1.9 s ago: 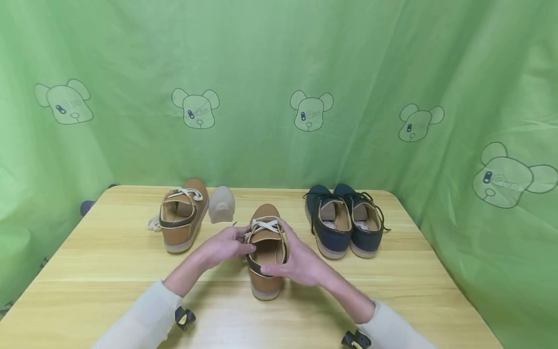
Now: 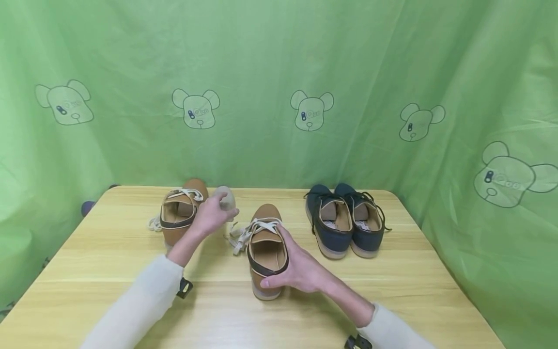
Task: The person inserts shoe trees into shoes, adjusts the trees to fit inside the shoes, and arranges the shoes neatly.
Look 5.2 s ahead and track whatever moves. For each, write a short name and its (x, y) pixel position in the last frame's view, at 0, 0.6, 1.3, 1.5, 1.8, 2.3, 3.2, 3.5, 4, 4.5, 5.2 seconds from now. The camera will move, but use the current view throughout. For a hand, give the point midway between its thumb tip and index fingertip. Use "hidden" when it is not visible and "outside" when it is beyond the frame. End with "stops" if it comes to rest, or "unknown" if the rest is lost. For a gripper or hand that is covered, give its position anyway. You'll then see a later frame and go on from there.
gray cardboard shoe tree: (224, 201) (225, 201) (225, 202) (226, 202) (227, 203) (232, 202) (244, 202) (249, 205) (256, 216) (259, 241) (258, 256)
left hand: (245, 200) (239, 201) (241, 204) (242, 204) (242, 204) (245, 202) (254, 200) (257, 203) (260, 215) (260, 236) (264, 249)

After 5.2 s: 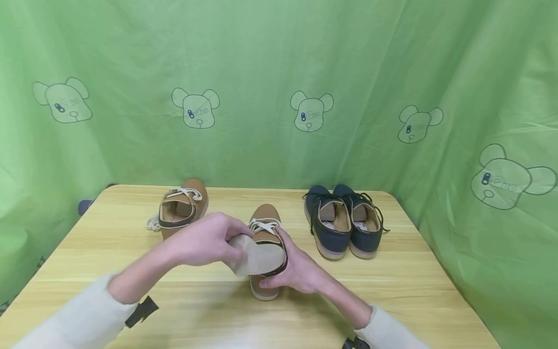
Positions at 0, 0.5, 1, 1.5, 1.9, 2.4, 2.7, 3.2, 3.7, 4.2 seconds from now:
gray cardboard shoe tree: (258, 256) (262, 255) (267, 255) (270, 252) stops
left hand: (264, 248) (273, 247) (285, 249) (293, 248) (295, 248) (293, 247) (283, 243) stops

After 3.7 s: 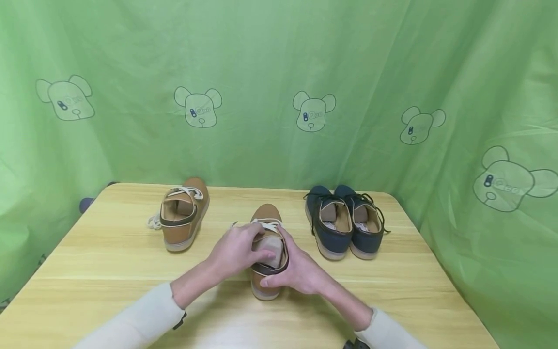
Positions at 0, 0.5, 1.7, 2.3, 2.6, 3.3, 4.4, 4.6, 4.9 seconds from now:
left hand: (284, 245) (283, 243) (281, 231) (281, 233) (280, 235) (280, 237) (274, 236) stops

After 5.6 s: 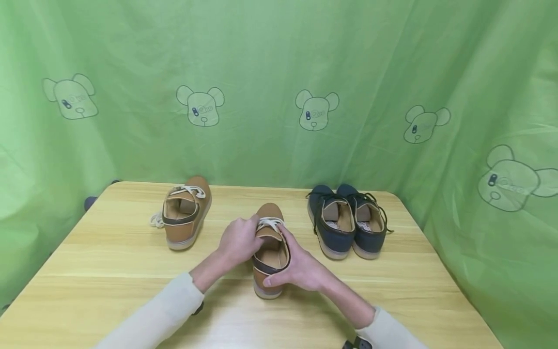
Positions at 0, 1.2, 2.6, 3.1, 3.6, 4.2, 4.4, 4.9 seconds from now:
right hand: (286, 249) (286, 250) (286, 243) (292, 227) (291, 234) stops

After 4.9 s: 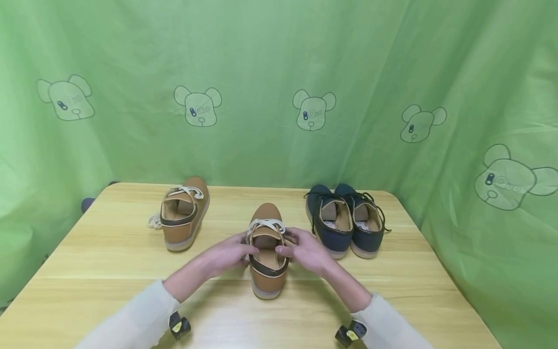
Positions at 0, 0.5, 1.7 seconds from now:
tan shoe with white laces: (268, 252) (267, 252) (249, 230)
gray cardboard shoe tree: (267, 242) (267, 242) (247, 219)
left hand: (275, 241) (275, 241) (251, 222)
right hand: (291, 236) (293, 241) (274, 215)

